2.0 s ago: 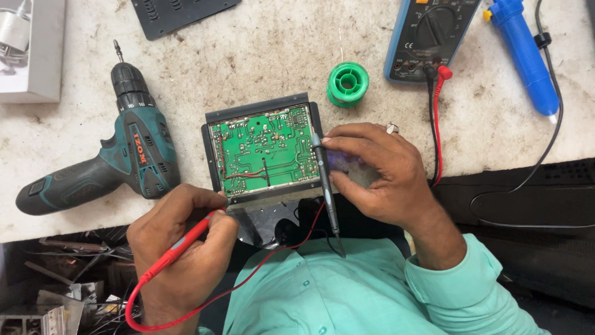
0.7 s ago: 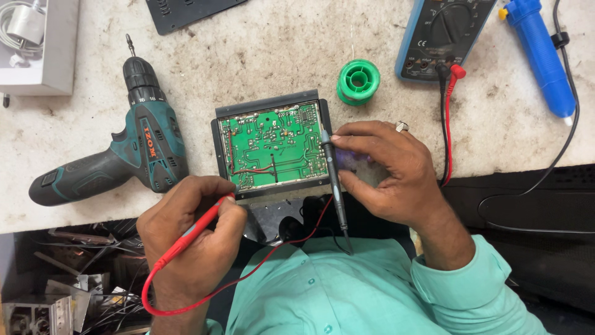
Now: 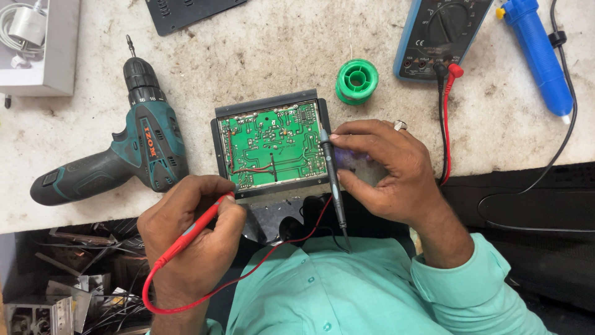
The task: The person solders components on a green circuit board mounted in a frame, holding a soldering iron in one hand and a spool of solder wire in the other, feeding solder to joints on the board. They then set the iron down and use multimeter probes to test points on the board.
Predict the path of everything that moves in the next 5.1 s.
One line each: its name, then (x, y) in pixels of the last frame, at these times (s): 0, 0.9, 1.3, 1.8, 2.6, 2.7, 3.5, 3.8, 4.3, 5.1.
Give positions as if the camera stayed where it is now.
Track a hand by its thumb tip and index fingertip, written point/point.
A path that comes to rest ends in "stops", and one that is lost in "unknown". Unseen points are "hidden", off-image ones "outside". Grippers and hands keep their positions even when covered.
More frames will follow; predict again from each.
red multimeter probe: (192, 232) (187, 232) (186, 229) (183, 221) (185, 229) (185, 228) (173, 228) (176, 224) stops
left hand: (226, 198)/(224, 185) (222, 204)/(221, 193) (221, 204)/(222, 192) (225, 200)/(222, 191) (223, 202)/(223, 193) (223, 202)/(223, 192) (206, 200)/(205, 188) (211, 194)/(207, 183) (213, 191)/(209, 180) (213, 197)/(212, 187)
right hand: (342, 174)/(336, 143) (341, 174)/(337, 141) (340, 170)/(337, 142) (340, 169)/(337, 141) (339, 172)/(335, 142) (337, 172)/(334, 141) (317, 160)/(325, 132) stops

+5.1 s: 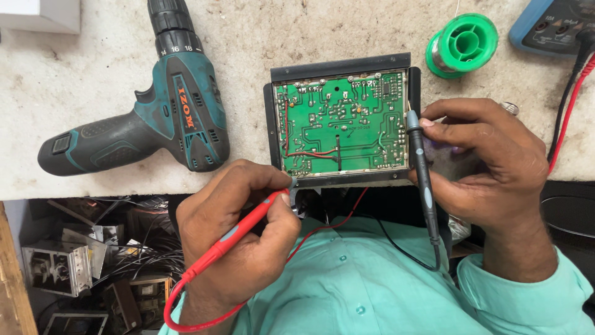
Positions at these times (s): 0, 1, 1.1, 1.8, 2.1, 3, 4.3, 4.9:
red multimeter probe: (238, 231) (242, 227) (233, 225) (236, 225) (229, 214) (231, 209) (241, 225) (238, 223)
left hand: (280, 196)/(280, 184) (284, 194)/(285, 182) (280, 194)/(280, 184) (278, 193)/(279, 184) (282, 192)/(282, 182) (284, 193)/(284, 182) (294, 194)/(292, 181) (287, 189)/(287, 174)
right hand: (404, 159)/(429, 125) (405, 158)/(429, 126) (405, 160)/(430, 128) (409, 157)/(431, 127) (413, 155)/(433, 128) (418, 164)/(436, 134) (419, 167)/(435, 133) (420, 162)/(436, 132)

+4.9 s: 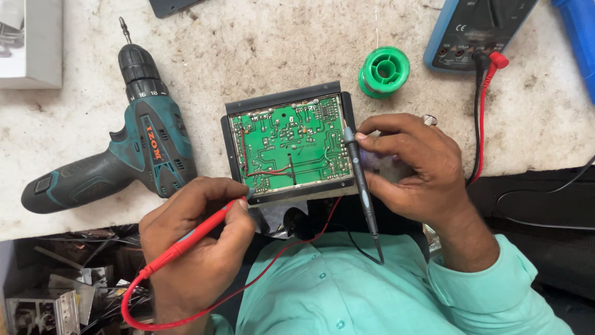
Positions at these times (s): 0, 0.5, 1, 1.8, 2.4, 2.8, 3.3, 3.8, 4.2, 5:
red multimeter probe: (195, 235) (197, 235) (215, 244) (197, 237) (211, 233) (207, 220) (191, 230) (191, 232) (185, 238) (206, 242)
left hand: (239, 202)/(239, 189) (238, 203)/(237, 188) (253, 202)/(245, 190) (238, 198)/(235, 187) (245, 194)/(241, 183) (246, 187)/(242, 176) (237, 195)/(234, 187) (237, 197)/(235, 189) (230, 201)/(228, 197) (244, 200)/(241, 194)

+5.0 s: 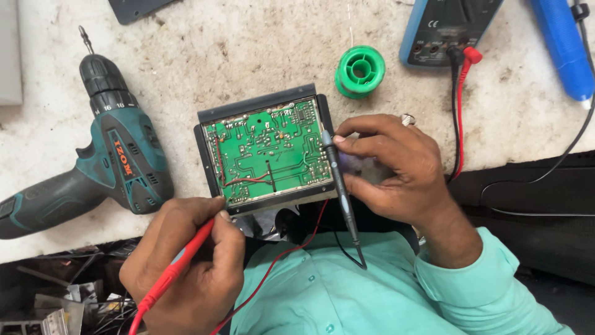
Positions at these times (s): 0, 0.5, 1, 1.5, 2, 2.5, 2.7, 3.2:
red multimeter probe: (181, 259) (181, 259) (166, 251) (153, 251) (163, 263) (188, 272) (206, 277) (205, 273)
left hand: (221, 211)/(217, 205) (220, 213)/(216, 205) (212, 212)/(208, 204) (203, 215)/(200, 209) (211, 219)/(204, 214) (221, 219)/(214, 210) (229, 221)/(222, 208) (228, 221)/(225, 208)

